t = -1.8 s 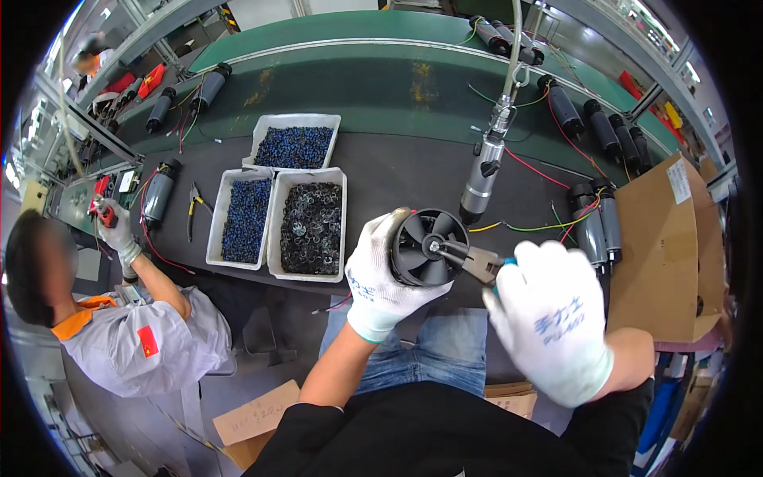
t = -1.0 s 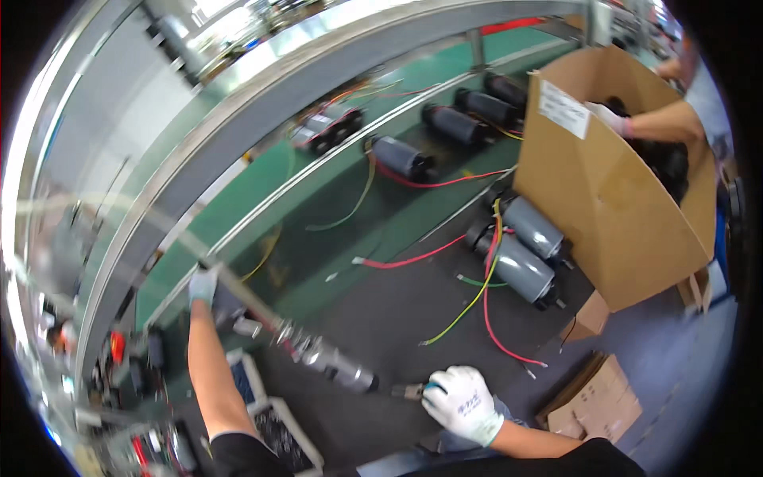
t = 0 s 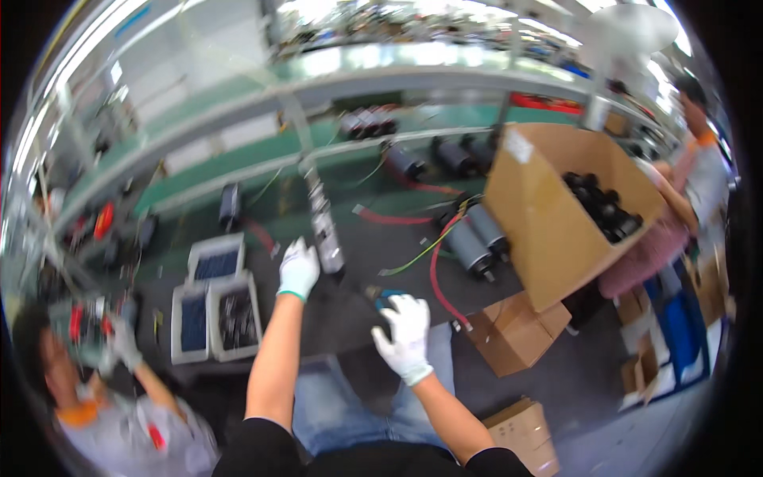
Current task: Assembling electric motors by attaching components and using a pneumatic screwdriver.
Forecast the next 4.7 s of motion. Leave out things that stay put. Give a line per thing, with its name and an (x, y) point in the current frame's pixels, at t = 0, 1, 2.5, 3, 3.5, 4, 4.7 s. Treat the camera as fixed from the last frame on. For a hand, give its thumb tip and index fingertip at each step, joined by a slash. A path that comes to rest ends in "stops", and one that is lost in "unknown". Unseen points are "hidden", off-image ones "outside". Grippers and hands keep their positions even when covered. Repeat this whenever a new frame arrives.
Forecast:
gray cylindrical motor: (403, 160) (403, 160) (403, 160) (403, 160) (403, 160) (363, 198) (307, 269)
silver pneumatic screwdriver: (325, 236) (325, 236) (325, 236) (335, 237) (376, 240) (438, 235) (377, 235)
left hand: (313, 257)/(301, 245) (338, 358)/(335, 340) (220, 332)/(214, 324) (203, 308)/(197, 301) (380, 179)/(378, 190) (374, 203)/(351, 189) (326, 328)/(290, 304)
right hand: (381, 336)/(390, 318) (410, 397)/(416, 396) (386, 295)/(394, 266) (329, 262)/(340, 247) (356, 267)/(362, 253) (412, 273)/(417, 245) (369, 270)/(377, 247)

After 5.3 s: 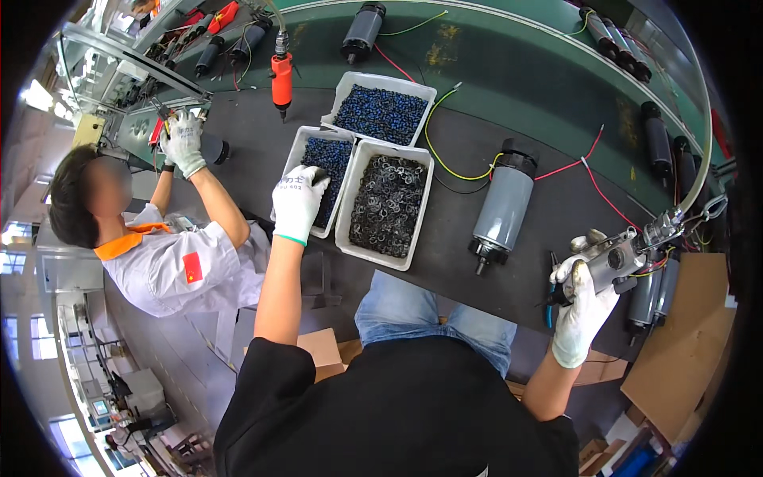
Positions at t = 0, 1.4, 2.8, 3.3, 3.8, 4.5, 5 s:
silver pneumatic screwdriver: (608, 265) (609, 267) (589, 293) (551, 278) (545, 281) (596, 314) (595, 331)
small blue-tipped screw: hidden (445, 287) (487, 266) hidden hidden hidden hidden
left hand: (324, 180)/(319, 173) (436, 301)/(427, 243) (466, 272)/(455, 245) (483, 277)/(465, 267) (484, 275)/(467, 268) (481, 266)/(478, 270) (429, 216)/(421, 202)
right hand: (581, 260)/(594, 231) (647, 265)/(636, 192) (566, 289)/(596, 238) (521, 274)/(554, 228) (511, 269)/(540, 230) (580, 312)/(610, 265) (578, 329)/(607, 282)

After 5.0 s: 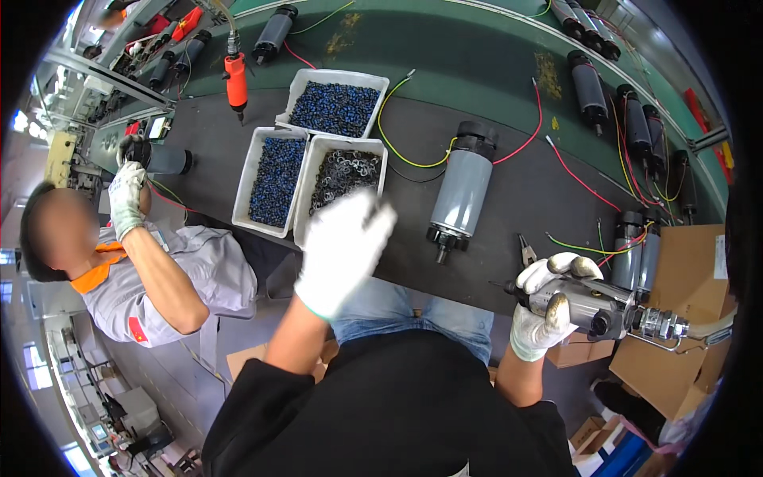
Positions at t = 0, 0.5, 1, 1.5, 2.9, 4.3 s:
silver pneumatic screwdriver: (577, 305) (574, 304) (573, 300) (567, 300) (622, 323) (532, 286)
left hand: (385, 207)/(376, 194) (347, 110)/(344, 101) (343, 111)/(340, 102) (333, 94)/(327, 87) (448, 276)/(455, 251) (449, 265)/(420, 214)
right hand: (557, 306)/(583, 253) (551, 302)/(575, 252) (547, 298)/(570, 249) (547, 298)/(568, 252) (641, 350)/(665, 278) (501, 278)/(528, 235)

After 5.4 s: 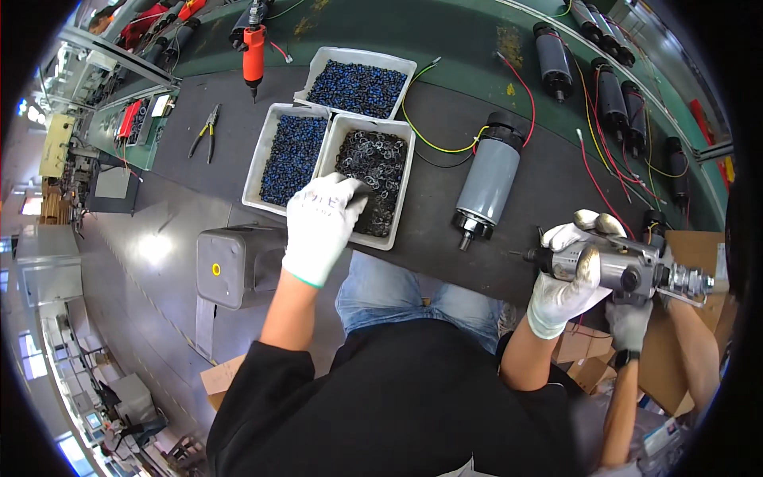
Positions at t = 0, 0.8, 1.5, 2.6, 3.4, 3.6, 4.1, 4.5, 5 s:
blue-handled pliers: (548, 257) (548, 257) (548, 257) (548, 257) (548, 257) (548, 257) (551, 258) (533, 277) (534, 279)
silver pneumatic screwdriver: (602, 265) (593, 228) (594, 221) (573, 172) stops
small black retaining ring: hidden hidden hidden hidden (482, 255) (492, 261) (499, 263) (504, 264) (509, 266)
left hand: (374, 203)/(366, 190) (370, 225)/(367, 216) (373, 221)/(371, 208) (337, 176)/(337, 174) (474, 260)/(473, 250) (487, 269)/(484, 260) (481, 270)/(480, 275) (510, 259)/(508, 266) (507, 260)/(509, 262)
right hand: (590, 255)/(605, 212) (575, 210)/(588, 186) (570, 203)/(594, 183) (559, 218)/(581, 196) (481, 270)/(485, 257) (496, 270)/(499, 261) (544, 271)/(560, 265) (532, 289)/(546, 281) (524, 291)/(540, 285)

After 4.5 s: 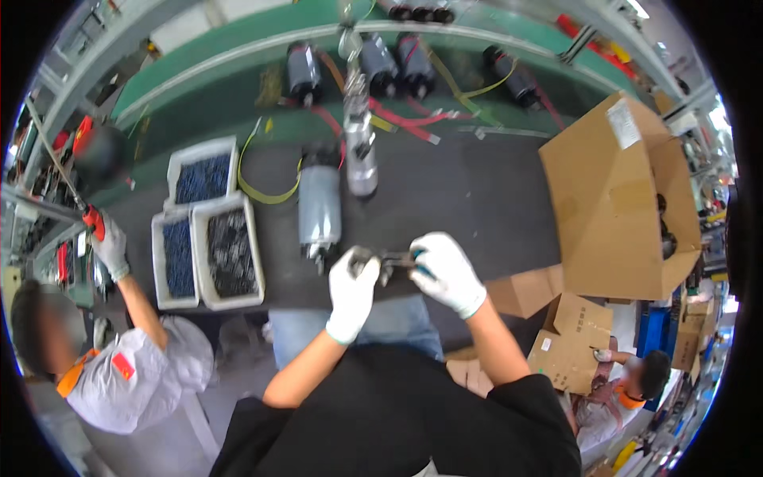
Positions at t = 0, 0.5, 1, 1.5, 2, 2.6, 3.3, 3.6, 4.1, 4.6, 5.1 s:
gray cylindrical motor: (320, 204) (320, 204) (320, 204) (320, 204) (328, 192) (307, 246) (337, 266) (336, 266) (325, 264) (192, 103) (162, 112)
blue-handled pliers: (409, 260) (413, 261) (412, 258) (412, 256) (420, 260) (406, 247) (385, 246) (380, 243) (378, 273) (457, 212) (461, 223)
small black retaining ring: (371, 263) (382, 262) (383, 260) (383, 258) (393, 257) (355, 262) (338, 265) (335, 265) (326, 264) hidden hidden
left hand: (376, 256)/(378, 262) (374, 258)/(378, 258) (374, 257)/(377, 261) (376, 257)/(380, 260) (345, 198)/(304, 167) (337, 269)/(278, 217) (355, 285)/(307, 229) (353, 287)/(304, 230) (352, 283)/(288, 231) (182, 71)/(199, 76) (204, 79)/(188, 80)
right hand: (417, 270)/(423, 258) (413, 276)/(421, 264) (417, 274)/(424, 263) (415, 271)/(421, 259) (419, 274)/(425, 262) (415, 262)/(424, 241) (415, 261)/(412, 241) (409, 258)/(406, 237) (406, 304)/(409, 285) (456, 223)/(465, 217) (459, 238)/(468, 229)

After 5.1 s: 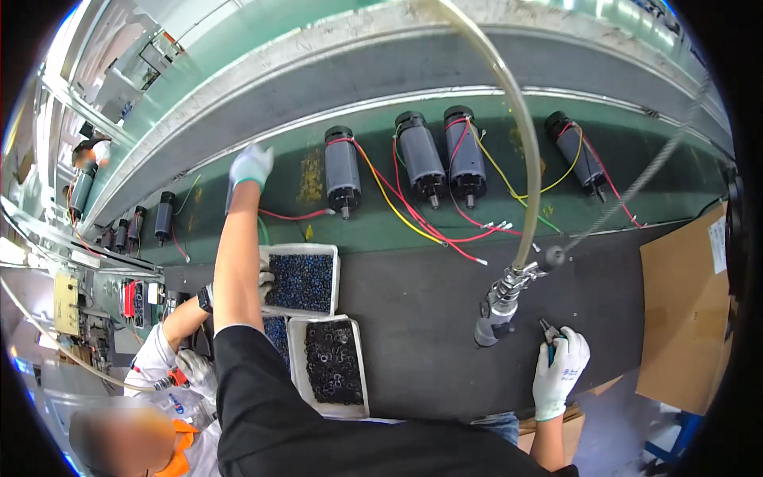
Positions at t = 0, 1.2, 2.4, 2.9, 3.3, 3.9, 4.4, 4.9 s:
gray cylindrical motor: (242, 191) (223, 202) stops
gray cylindrical motor: (342, 171) (419, 316) (437, 334) stops
silver pneumatic screwdriver: (497, 312) (497, 312) (595, 346) (574, 462) outside outside outside outside
small blue-tipped screw: hidden hidden hidden (417, 404) (431, 421) (424, 429) (430, 436) (434, 444)
left hand: (286, 156)/(267, 152) (443, 381)/(402, 351) (321, 275)/(310, 266) (402, 396)/(403, 377) (424, 430)/(420, 413) (419, 438)/(415, 421) (424, 441)/(424, 429) (425, 448)/(427, 435)
right hand: (548, 349)/(557, 343) (576, 349)/(590, 326) (568, 331)/(602, 293) (629, 452)/(660, 393) outside/(636, 441) outside/(642, 452) outside outside

